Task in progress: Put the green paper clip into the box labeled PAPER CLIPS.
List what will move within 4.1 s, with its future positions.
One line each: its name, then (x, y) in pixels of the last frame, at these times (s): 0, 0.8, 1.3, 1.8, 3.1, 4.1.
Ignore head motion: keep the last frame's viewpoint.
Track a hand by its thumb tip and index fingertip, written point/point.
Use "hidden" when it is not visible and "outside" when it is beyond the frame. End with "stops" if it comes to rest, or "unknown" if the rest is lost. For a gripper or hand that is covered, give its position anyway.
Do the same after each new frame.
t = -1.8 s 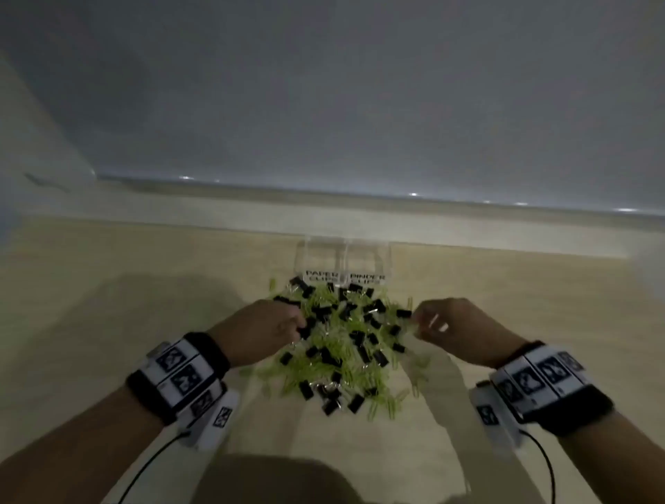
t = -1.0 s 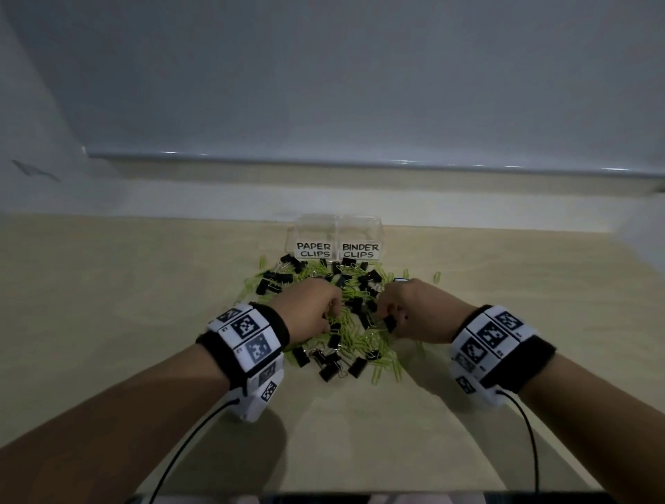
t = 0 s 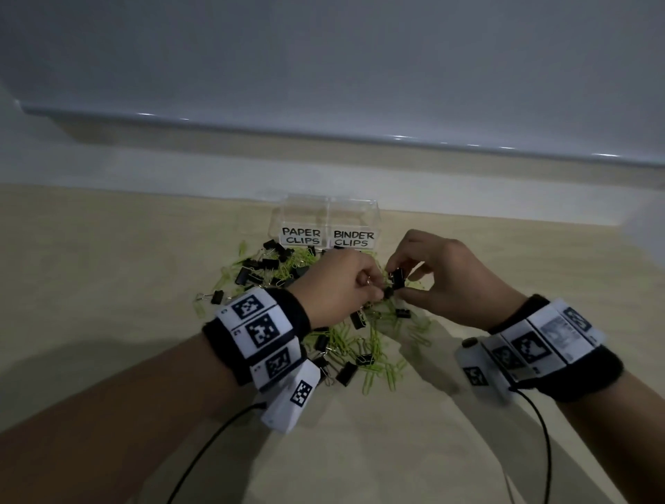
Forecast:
black binder clip: (397, 279) (391, 282) (402, 257) (390, 255) hidden hidden
left hand: (385, 291)/(384, 281) (353, 275)/(361, 267) (358, 270)/(371, 269) (367, 273)/(372, 245) (311, 232)/(307, 237) (328, 344)/(315, 332)
right hand: (399, 292)/(388, 275) (389, 288)/(370, 282) (387, 264)/(383, 264) (373, 263)/(375, 261) (371, 261)/(375, 257) (366, 355)/(353, 350)

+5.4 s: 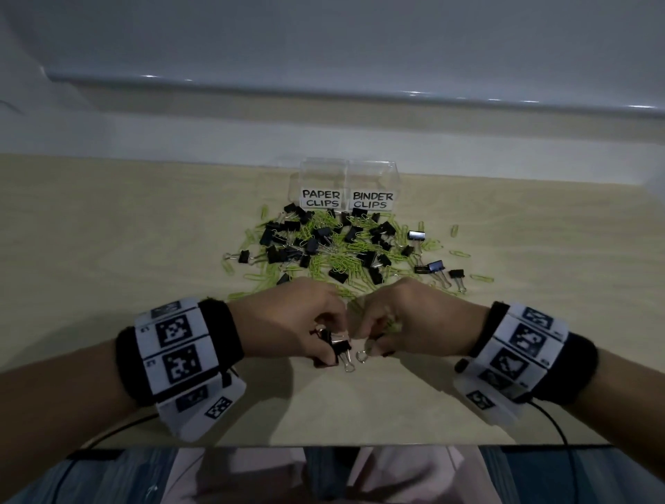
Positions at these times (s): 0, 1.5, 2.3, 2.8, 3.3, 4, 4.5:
green paper clip: (389, 324) (348, 170) hidden hidden hidden hidden hidden
green paper clip: hidden hidden hidden hidden hidden (330, 257) (344, 145)
left hand: (342, 357)/(346, 332) (320, 161)/(318, 164) (311, 282)/(308, 266) (262, 248)/(277, 246) (285, 318)/(276, 270) (306, 279)/(309, 281) (320, 175)/(316, 176)
right hand: (369, 353)/(359, 338) (355, 172)/(359, 174) (333, 286)/(332, 278) (361, 248)/(355, 253) (346, 283)/(339, 263) (346, 257)/(339, 262) (349, 138)/(348, 133)

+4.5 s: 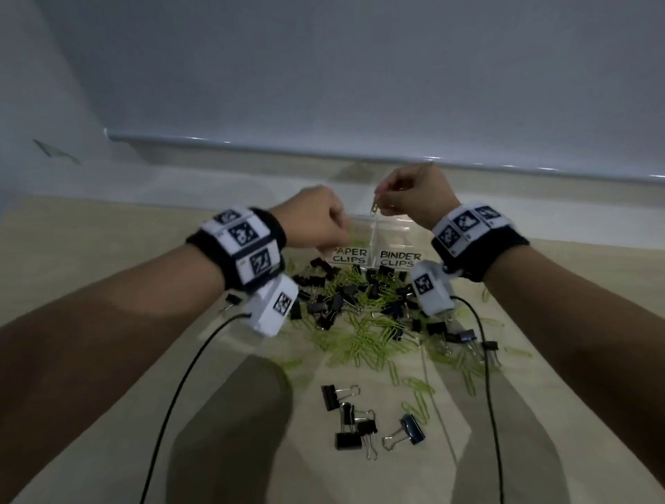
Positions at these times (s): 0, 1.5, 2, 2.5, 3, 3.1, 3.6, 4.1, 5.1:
green paper clip: hidden (385, 295) (363, 213) hidden hidden hidden hidden hidden hidden
black binder clip: hidden hidden hidden (338, 298) (348, 287) (373, 273) hidden hidden hidden
black binder clip: hidden hidden hidden (314, 307) (322, 312) (320, 309) (290, 319) hidden hidden
left hand: (350, 238)/(346, 239) (341, 288)/(342, 287) (350, 221)/(350, 213) (313, 313)/(318, 297) (312, 310)/(326, 302) (315, 313)/(331, 304) (303, 286)/(311, 277) (253, 309)/(256, 294) (290, 293)/(290, 290)
right hand: (379, 201)/(379, 197) (385, 299)/(390, 292) (363, 200)/(369, 195) (342, 308)/(336, 300) (347, 301)/(355, 281) (369, 288)/(375, 272) (385, 296)/(379, 292) (284, 330)/(283, 319) (325, 280)/(315, 278)

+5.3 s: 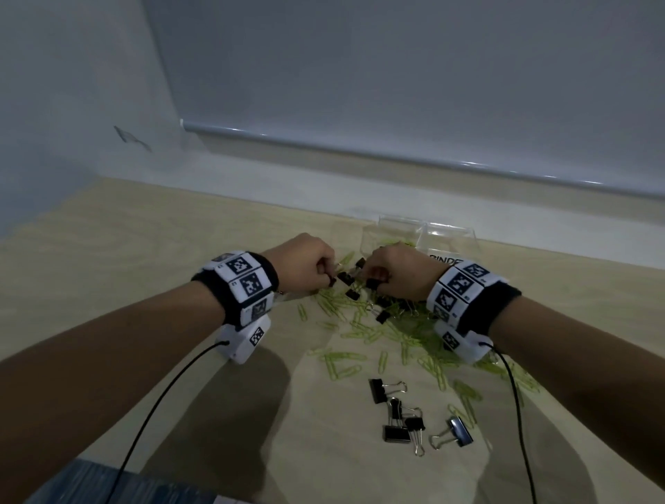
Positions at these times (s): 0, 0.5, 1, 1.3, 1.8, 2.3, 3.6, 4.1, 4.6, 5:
black binder clip: hidden hidden hidden hidden hidden hidden (376, 316) (373, 317) (325, 254) (325, 254)
left hand: (327, 277)/(328, 277) (355, 282)/(347, 276) (345, 278)/(339, 282) (298, 250)/(281, 261) (338, 317)/(347, 291) (361, 349)/(356, 321) (407, 235)/(409, 228) (367, 316)/(381, 313) (314, 254)/(318, 250) (316, 306)/(329, 285)
right hand: (379, 283)/(366, 280) (395, 280)/(394, 271) (357, 234)/(351, 232) (358, 257)/(346, 260) (386, 298)/(365, 301) (391, 329)/(383, 305) (435, 266)/(426, 260) (432, 324)/(409, 324) (381, 272)/(389, 273) (371, 296)/(354, 300)

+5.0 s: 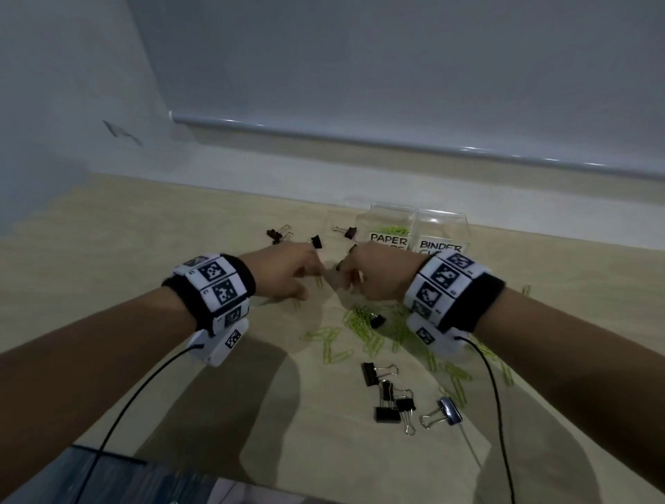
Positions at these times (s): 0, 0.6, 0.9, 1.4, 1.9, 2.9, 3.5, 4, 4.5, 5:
left hand: (309, 294)/(322, 273) (321, 356)/(317, 299) (341, 337)/(339, 299) (376, 332)/(370, 316) (380, 289)/(375, 290) (363, 268)/(360, 262) (342, 246)/(355, 237) (340, 247)/(341, 236) (401, 289)/(412, 272) (415, 294)/(425, 279)
right hand: (362, 282)/(346, 286) (394, 287)/(380, 288) (373, 287)/(360, 280) (401, 330)/(392, 318) (408, 268)/(405, 266) (390, 270)/(385, 272) (388, 256)/(363, 255) (398, 260)/(372, 261) (470, 270)/(465, 262) (470, 296)/(459, 288)

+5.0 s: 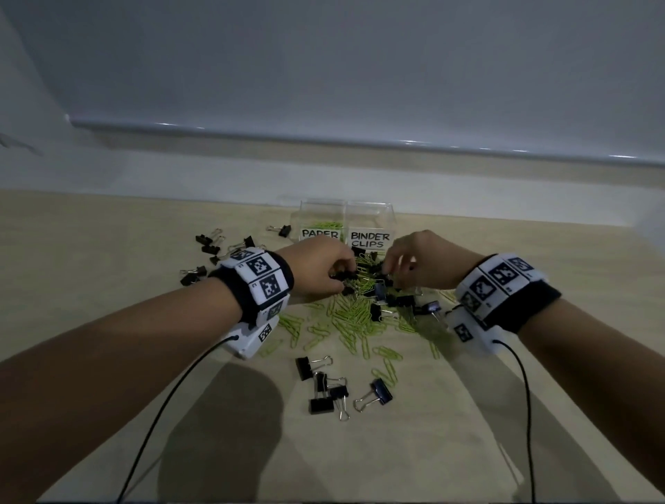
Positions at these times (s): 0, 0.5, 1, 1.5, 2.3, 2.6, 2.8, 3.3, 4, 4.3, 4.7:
black binder clip: hidden hidden (329, 282) (277, 263) hidden hidden hidden hidden hidden hidden hidden
green paper clip: hidden hidden hidden hidden hidden hidden hidden hidden (342, 278) (343, 208) hidden
left hand: (346, 284)/(356, 269) (332, 281)/(328, 270) (335, 292)/(337, 273) (276, 271)/(280, 254) (315, 280)/(312, 292) (299, 264)/(315, 262) (294, 267)/(304, 276) (279, 353)/(294, 290) (321, 287)/(320, 286) (320, 199)/(315, 197) (321, 205)/(320, 195)
right hand: (396, 280)/(387, 274) (397, 296)/(395, 285) (412, 270)/(412, 265) (345, 295)/(341, 290) (423, 278)/(419, 276) (341, 263)/(330, 265) (336, 273)/(318, 278) (369, 335)/(339, 298) (346, 279)/(348, 273) (348, 205)/(348, 200) (335, 209)/(338, 199)

